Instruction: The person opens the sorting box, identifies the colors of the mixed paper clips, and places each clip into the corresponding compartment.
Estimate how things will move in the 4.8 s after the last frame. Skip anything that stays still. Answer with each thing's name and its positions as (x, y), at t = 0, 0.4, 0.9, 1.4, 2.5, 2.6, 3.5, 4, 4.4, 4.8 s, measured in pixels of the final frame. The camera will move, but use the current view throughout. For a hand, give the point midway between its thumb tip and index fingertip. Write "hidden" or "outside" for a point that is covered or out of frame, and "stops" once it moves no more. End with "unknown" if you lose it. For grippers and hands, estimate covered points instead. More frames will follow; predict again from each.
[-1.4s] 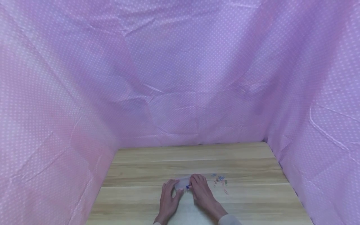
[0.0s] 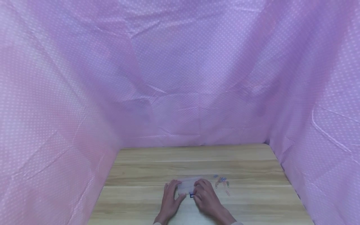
right hand: (192, 197) (197, 190) (199, 189) (200, 189) (203, 184) (203, 184) (203, 178) (203, 175) (203, 178) (202, 180)

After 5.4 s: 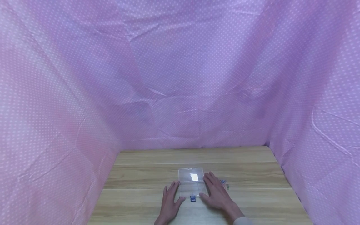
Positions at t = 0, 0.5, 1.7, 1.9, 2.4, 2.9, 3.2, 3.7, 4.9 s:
right hand: (201, 187) (201, 188) (208, 189) (212, 189) (225, 191) (229, 191) (228, 189) (227, 189) (229, 191)

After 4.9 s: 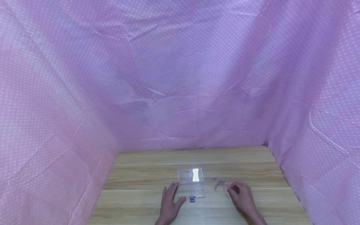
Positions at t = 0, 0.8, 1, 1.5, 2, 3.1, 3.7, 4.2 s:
green paper clip: (227, 187) (223, 187) (221, 187) (215, 186) (207, 184) (200, 183) stops
right hand: (228, 190) (224, 190) (222, 191) (215, 188) (208, 187) (200, 187) stops

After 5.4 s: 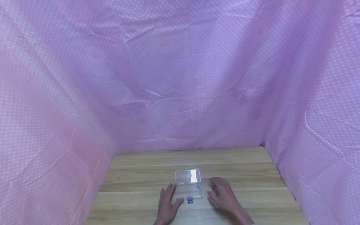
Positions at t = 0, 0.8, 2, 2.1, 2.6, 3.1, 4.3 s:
right hand: (208, 188) (221, 189) (222, 188) (222, 188) (224, 188) stops

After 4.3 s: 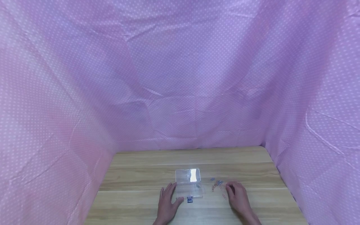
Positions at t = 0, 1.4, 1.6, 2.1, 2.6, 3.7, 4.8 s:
red paper clip: (226, 186) (212, 189) (208, 189) (201, 190) (199, 191) hidden (199, 194)
right hand: (226, 188) (211, 192) (208, 193) (201, 194) (197, 194) (196, 193) (206, 194)

